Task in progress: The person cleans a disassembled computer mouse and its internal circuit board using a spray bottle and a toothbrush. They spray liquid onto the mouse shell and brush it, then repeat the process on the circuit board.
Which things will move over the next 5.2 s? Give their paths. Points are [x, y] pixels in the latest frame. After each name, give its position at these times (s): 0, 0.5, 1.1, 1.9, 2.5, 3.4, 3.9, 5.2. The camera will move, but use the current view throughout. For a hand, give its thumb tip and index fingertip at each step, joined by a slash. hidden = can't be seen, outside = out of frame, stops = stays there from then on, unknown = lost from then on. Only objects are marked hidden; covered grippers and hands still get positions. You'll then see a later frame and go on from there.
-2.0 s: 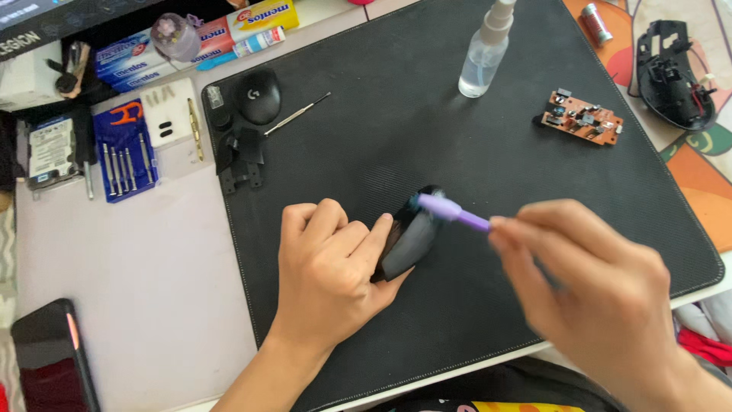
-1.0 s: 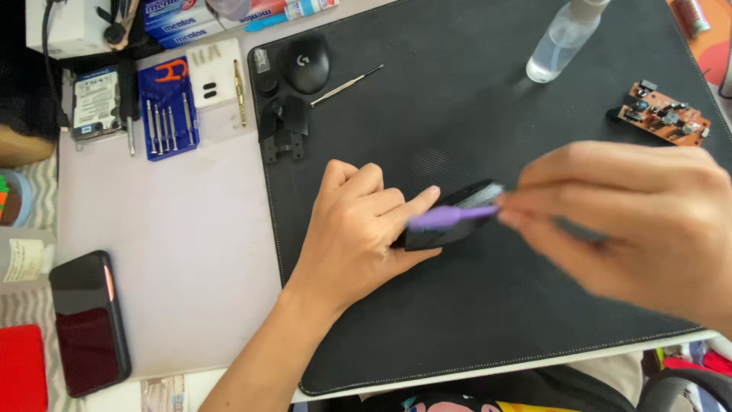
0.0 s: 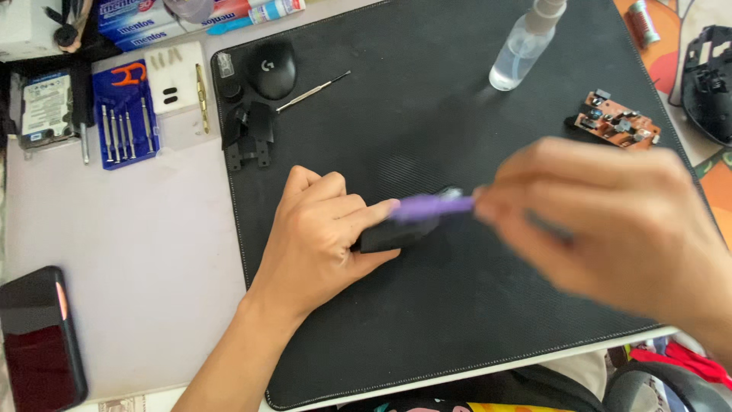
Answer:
purple toothbrush: [474, 205] [510, 199] [571, 217] [504, 249] [446, 242] [474, 274] [505, 262] [604, 283]
black mouse bottom shell: [403, 227] [404, 228] [419, 247] [424, 249] [412, 261] [422, 258] [423, 257] [420, 239]
left hand: [407, 247]/[397, 205] [405, 249]/[398, 204] [408, 290]/[427, 184] [426, 283]/[406, 141] [420, 290]/[401, 144] [419, 276]/[414, 163] [416, 277]/[410, 164] [409, 253]/[404, 173]
right hand: [482, 203]/[505, 217] [513, 205]/[518, 214] [571, 229]/[568, 230] [514, 254]/[514, 254] [458, 247]/[470, 251] [489, 287]/[493, 284] [514, 272]/[538, 280] [616, 294]/[612, 288]

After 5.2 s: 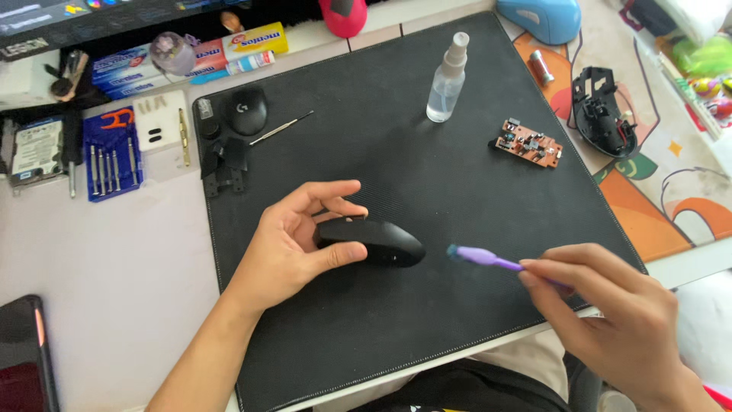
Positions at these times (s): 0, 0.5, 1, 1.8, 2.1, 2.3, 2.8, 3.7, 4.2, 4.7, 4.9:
purple toothbrush: [520, 268] [492, 259] [491, 241] [420, 235] [462, 225] [442, 232] [398, 234] [425, 209] [407, 202] [440, 199] [433, 214]
black mouse bottom shell: [371, 241] [354, 227] [359, 237] [358, 227] stops
left hand: [362, 253]/[355, 188] [358, 253]/[352, 188] [356, 276]/[352, 179] [363, 274]/[344, 178] [362, 271]/[344, 180] [365, 273]/[344, 180] [364, 267]/[345, 181] stops
right hand: [530, 276]/[527, 271] [491, 266]/[494, 264] [496, 247]/[497, 243] [433, 234]/[428, 242] [473, 225]/[467, 223] [456, 238]/[447, 233] [414, 231]/[405, 234] [434, 209]/[431, 207] [414, 200]/[411, 199] [449, 201]/[445, 195] [438, 211]/[439, 213]

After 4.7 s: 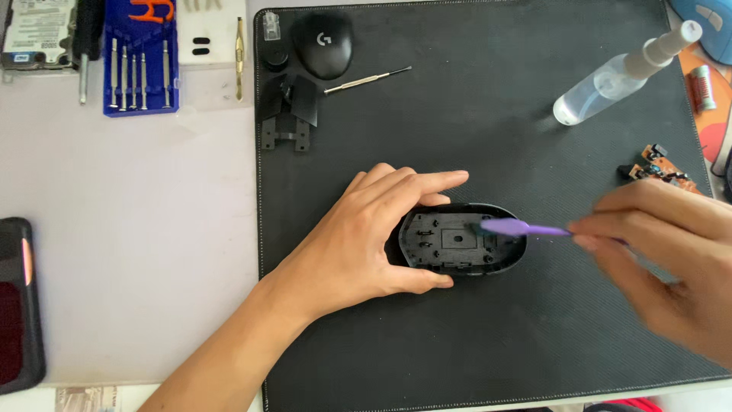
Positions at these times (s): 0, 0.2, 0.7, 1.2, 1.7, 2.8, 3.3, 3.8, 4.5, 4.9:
purple toothbrush: [566, 232] [558, 251] [522, 229] [539, 236] [537, 218] [570, 231] [568, 236] [556, 239] [564, 237] [553, 248]
right hand: [583, 239]/[574, 229] [570, 251]/[566, 251] [537, 236]/[534, 235] [548, 238]/[544, 241] [551, 221]/[545, 225] [579, 231]/[578, 240] [577, 235]/[570, 241] [562, 238]/[556, 241] [581, 233]/[574, 238] [564, 244]/[555, 249]

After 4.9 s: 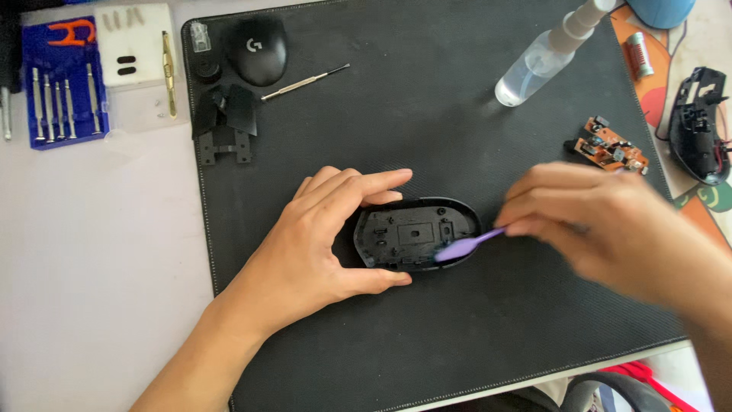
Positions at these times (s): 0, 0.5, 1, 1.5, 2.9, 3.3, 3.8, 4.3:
purple toothbrush: [502, 230] [505, 220] [511, 215] [455, 226] [483, 221] [468, 241] [490, 203] [480, 217]
black mouse bottom shell: [416, 235] [416, 235] [424, 239] [407, 215] [423, 223] stops
left hand: [405, 287]/[407, 177] [406, 286]/[407, 178] [422, 275]/[432, 203] [412, 245]/[411, 180] [404, 248]/[419, 233] [409, 248]/[410, 251] [401, 242]/[402, 251] [401, 241]/[400, 252]
right hand: [511, 225]/[506, 231] [526, 206]/[508, 218] [522, 211]/[519, 216] [463, 224]/[462, 227] [489, 213]/[488, 225] [471, 230]/[473, 244] [490, 191]/[496, 206] [493, 197]/[486, 228]

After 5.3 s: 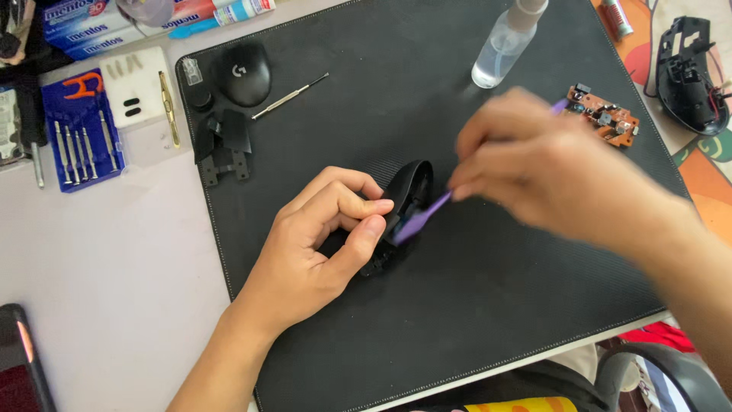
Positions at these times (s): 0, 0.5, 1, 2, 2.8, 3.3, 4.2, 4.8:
purple toothbrush: [452, 192] [478, 142] [482, 129] [499, 212] [421, 220] [420, 220] [446, 220] [460, 177]
black mouse bottom shell: [397, 216] [398, 217] [405, 209] [388, 203] [384, 207] [388, 205] [390, 207] [334, 208]
left hand: [377, 222]/[377, 233] [374, 220]/[379, 221] [396, 245]/[372, 155] [381, 262]/[397, 185] [347, 228]/[390, 205] [352, 226]/[391, 202] [367, 260]/[370, 161] [355, 257]/[334, 133]
right hand: [455, 182]/[456, 191] [482, 132]/[491, 141] [483, 122]/[491, 128] [508, 209]/[507, 212] [425, 215]/[422, 220] [423, 213]/[421, 221] [449, 214]/[446, 219] [460, 171]/[466, 170]

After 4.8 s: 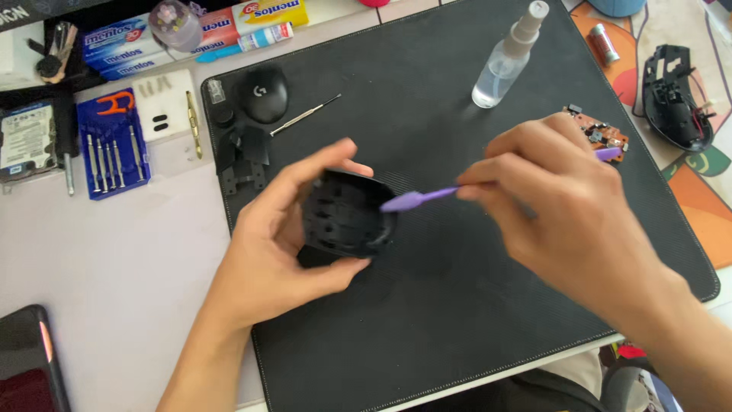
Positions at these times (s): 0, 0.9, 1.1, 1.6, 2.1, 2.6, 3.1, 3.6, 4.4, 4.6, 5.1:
purple toothbrush: [463, 188] [458, 232] [474, 251] [408, 237] [423, 228] [454, 209] [440, 206] [493, 204] [560, 221] [560, 221] hidden
black mouse bottom shell: [349, 214] [362, 237] [359, 236] [350, 228] [355, 228] [356, 228] [354, 225] [355, 226] [426, 212] [435, 204] [376, 112]
left hand: [368, 260]/[350, 147] [388, 276]/[351, 206] [383, 276]/[349, 205] [370, 260]/[353, 188] [372, 262]/[355, 178] [373, 262]/[354, 176] [373, 262]/[351, 169] [377, 267]/[338, 139] [306, 190]/[326, 138] [291, 170]/[303, 140] [322, 190]/[325, 181]
right hand: [463, 183]/[469, 182] [464, 239]/[461, 244] [480, 261]/[485, 265] [413, 237]/[410, 240] [429, 228]/[433, 229] [467, 201]/[488, 214] [449, 209]/[455, 213] [499, 211]/[492, 199] [481, 201]/[418, 233] [491, 195]/[422, 228] [353, 157]/[387, 46]

